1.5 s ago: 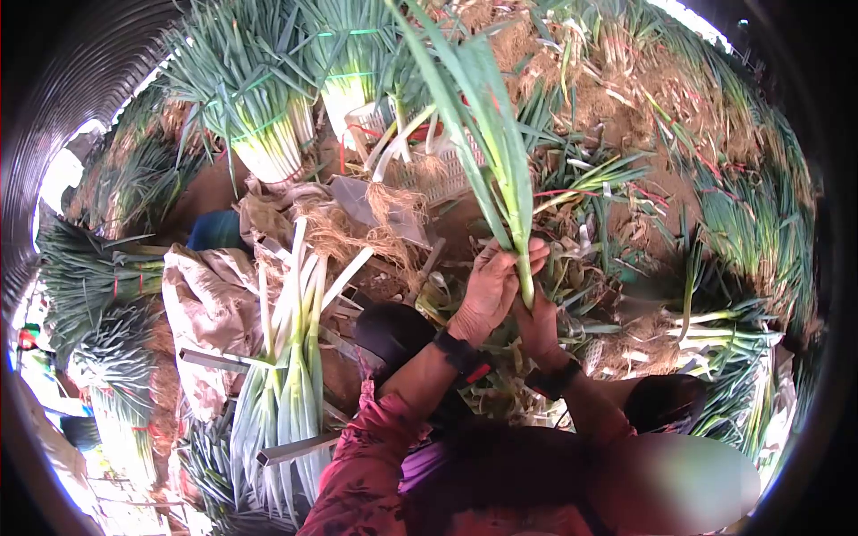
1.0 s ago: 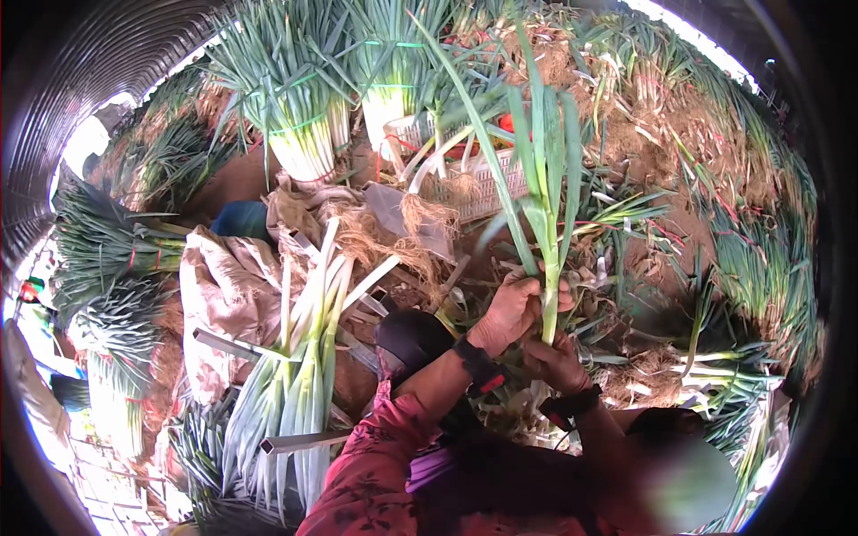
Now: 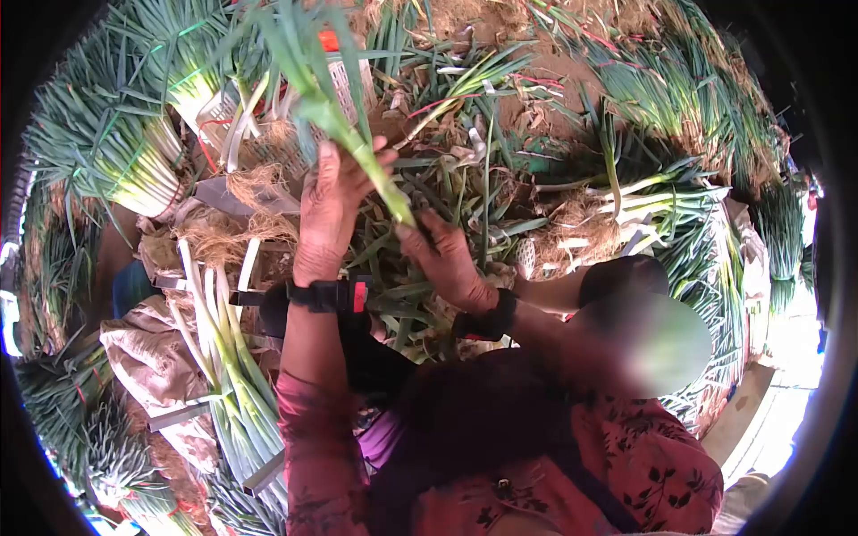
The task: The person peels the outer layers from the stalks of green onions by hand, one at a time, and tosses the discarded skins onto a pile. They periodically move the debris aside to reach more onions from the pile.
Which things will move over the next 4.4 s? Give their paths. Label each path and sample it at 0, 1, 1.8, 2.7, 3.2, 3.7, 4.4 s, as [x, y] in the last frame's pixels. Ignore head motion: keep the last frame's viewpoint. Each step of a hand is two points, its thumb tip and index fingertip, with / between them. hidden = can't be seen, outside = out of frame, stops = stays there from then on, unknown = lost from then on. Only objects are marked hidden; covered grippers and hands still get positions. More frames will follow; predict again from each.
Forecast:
green onion with long white stalk: [357, 147] [280, 190] [273, 213] [732, 241] hidden hidden hidden
thin red tie: hidden hidden hidden hidden hidden [420, 138] [371, 206]
left hand: [333, 147]/[364, 145] [237, 157]/[246, 143] [204, 178]/[222, 164] [650, 241]/[643, 220] [376, 132]/[380, 129] [328, 144]/[341, 159] [354, 160]/[352, 163]
right hand: [400, 234]/[404, 227] [456, 345]/[450, 334] [450, 305]/[444, 298] [680, 321]/[661, 312] [617, 250]/[608, 239] [429, 138]/[431, 143] [389, 212]/[382, 211]

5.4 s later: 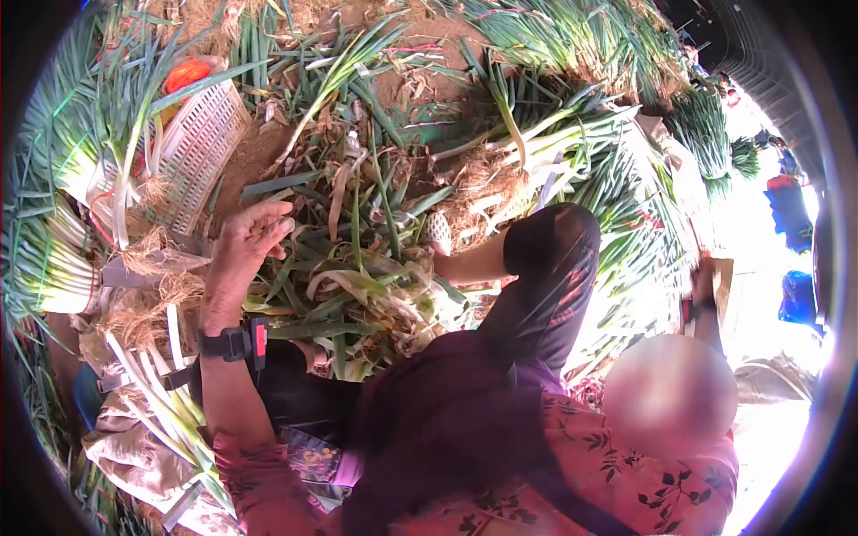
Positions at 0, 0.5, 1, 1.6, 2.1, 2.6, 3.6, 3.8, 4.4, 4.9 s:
green onion with dry brown skin: [326, 92] [326, 92] [326, 92] [326, 92] [326, 92] [326, 92] [326, 92] [326, 92] [326, 92] [322, 116]
wilted leafy onion stalk: hidden hidden hidden [281, 129] [317, 158] [304, 136] [350, 288] stops
left hand: [285, 222]/[287, 209] [245, 214]/[255, 201] [234, 264]/[229, 239] [244, 242]/[243, 230] [251, 252]/[250, 236] [242, 264]/[244, 242] [237, 259]/[238, 221] [228, 237]/[221, 228] [230, 227]/[227, 217] [228, 235]/[225, 228]
right hand: [698, 257]/[697, 256] [650, 190]/[651, 176] [324, 151]/[331, 128] [352, 244]/[351, 238] [328, 180]/[333, 178] [308, 161]/[305, 152] [324, 199]/[317, 203] [290, 184]/[290, 192] [296, 175]/[297, 173] [298, 173]/[288, 166]

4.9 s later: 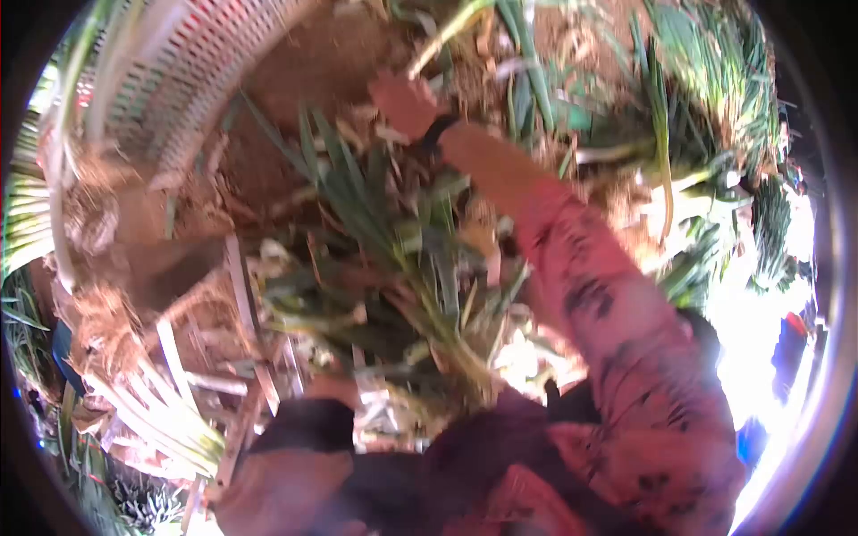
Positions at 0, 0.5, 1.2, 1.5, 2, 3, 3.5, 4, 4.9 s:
green onion with dry brown skin: [453, 25] outside outside hidden hidden hidden hidden hidden hidden
left hand: [367, 511]/[329, 456] [357, 502]/[336, 446] [556, 490]/[565, 437] outside/[597, 535] unknown
right hand: [393, 105]/[378, 88] [458, 330]/[426, 329] [551, 520]/[550, 509] [524, 524]/[512, 498] [524, 531]/[532, 516] [507, 477]/[508, 446] [487, 473]/[479, 445] [491, 419]/[495, 401] [472, 449]/[470, 447]

